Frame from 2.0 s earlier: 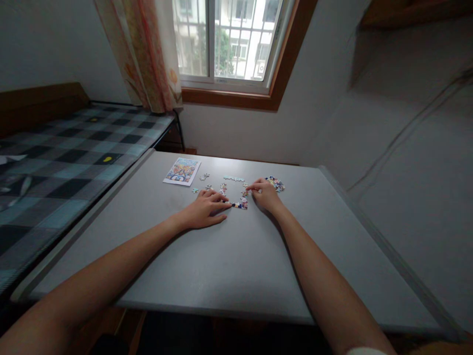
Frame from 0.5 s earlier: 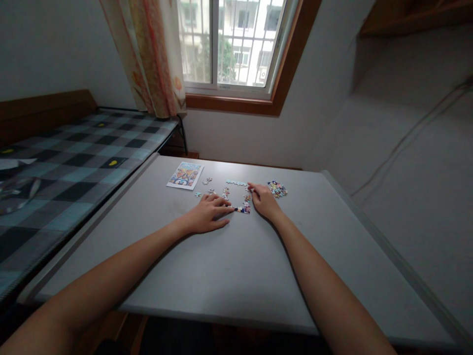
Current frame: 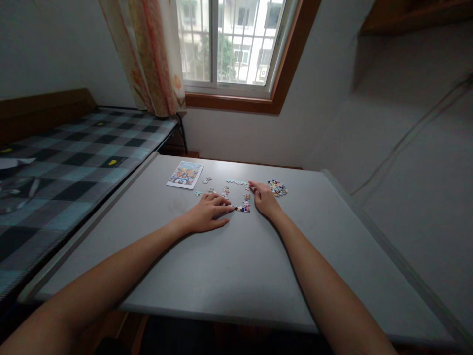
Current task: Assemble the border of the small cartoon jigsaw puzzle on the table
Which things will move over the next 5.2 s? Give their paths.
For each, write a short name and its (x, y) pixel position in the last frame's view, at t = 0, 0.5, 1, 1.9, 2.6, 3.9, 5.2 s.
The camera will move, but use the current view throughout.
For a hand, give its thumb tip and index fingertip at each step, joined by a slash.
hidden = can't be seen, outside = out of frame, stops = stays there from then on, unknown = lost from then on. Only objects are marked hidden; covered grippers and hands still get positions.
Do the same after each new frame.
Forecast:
left hand: (228, 221)/(236, 211) (220, 205)/(226, 193) (207, 193)/(208, 188) (206, 193)/(208, 186) (209, 195)/(209, 192) stops

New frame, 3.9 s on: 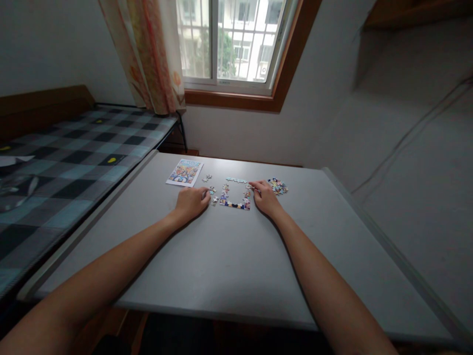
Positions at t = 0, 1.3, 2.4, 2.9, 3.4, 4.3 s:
small multicolored jigsaw piece: (209, 176) (209, 176) (209, 176) (208, 176) (209, 178) (246, 185)
left hand: (208, 193)/(207, 191) (208, 193)/(208, 191) (208, 193)/(208, 192) (208, 192)/(207, 191) (217, 200)/(212, 199) (225, 217)/(231, 208)
right hand: (256, 190)/(246, 184) (254, 191)/(246, 185) (230, 177)/(230, 177) (208, 176)/(212, 175) (212, 179)/(210, 177) (247, 187)/(244, 187)

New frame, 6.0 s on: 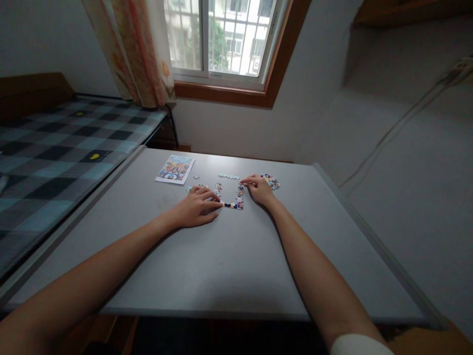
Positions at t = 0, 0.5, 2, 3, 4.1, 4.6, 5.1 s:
left hand: (217, 214)/(224, 209) (216, 214)/(223, 208) (210, 198)/(215, 187) (198, 186)/(196, 185) (219, 202)/(221, 193) (222, 220)/(231, 207) (221, 220)/(231, 208)
right hand: (248, 184)/(239, 184) (245, 186)/(239, 187) (245, 185)/(238, 185) (246, 183)/(240, 182) (235, 180)/(233, 181) (242, 183)/(239, 184) (242, 183)/(239, 184)

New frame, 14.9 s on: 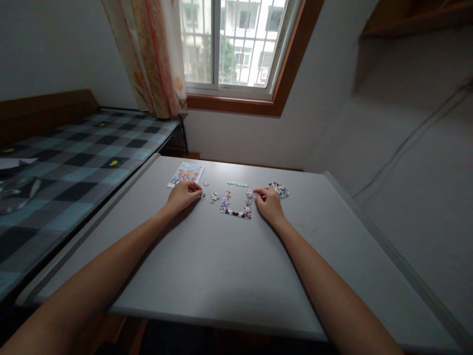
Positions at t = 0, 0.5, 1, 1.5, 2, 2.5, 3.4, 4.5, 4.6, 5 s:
pale blue and white jigsaw piece: (214, 197) (214, 197) (214, 197) (214, 197) (214, 197) (214, 197) (211, 197) (203, 189) (204, 189) hidden
left hand: (202, 193)/(201, 193) (200, 192)/(201, 192) (213, 203)/(213, 194) (213, 202)/(210, 195) (213, 202)/(210, 195) (214, 204)/(211, 195) (216, 202)/(213, 199) (201, 191)/(199, 190) (202, 192)/(201, 189) (211, 199)/(209, 193)
right hand: (259, 195)/(252, 194) (258, 195)/(252, 194) (257, 195)/(252, 193) (248, 201)/(246, 195) stops

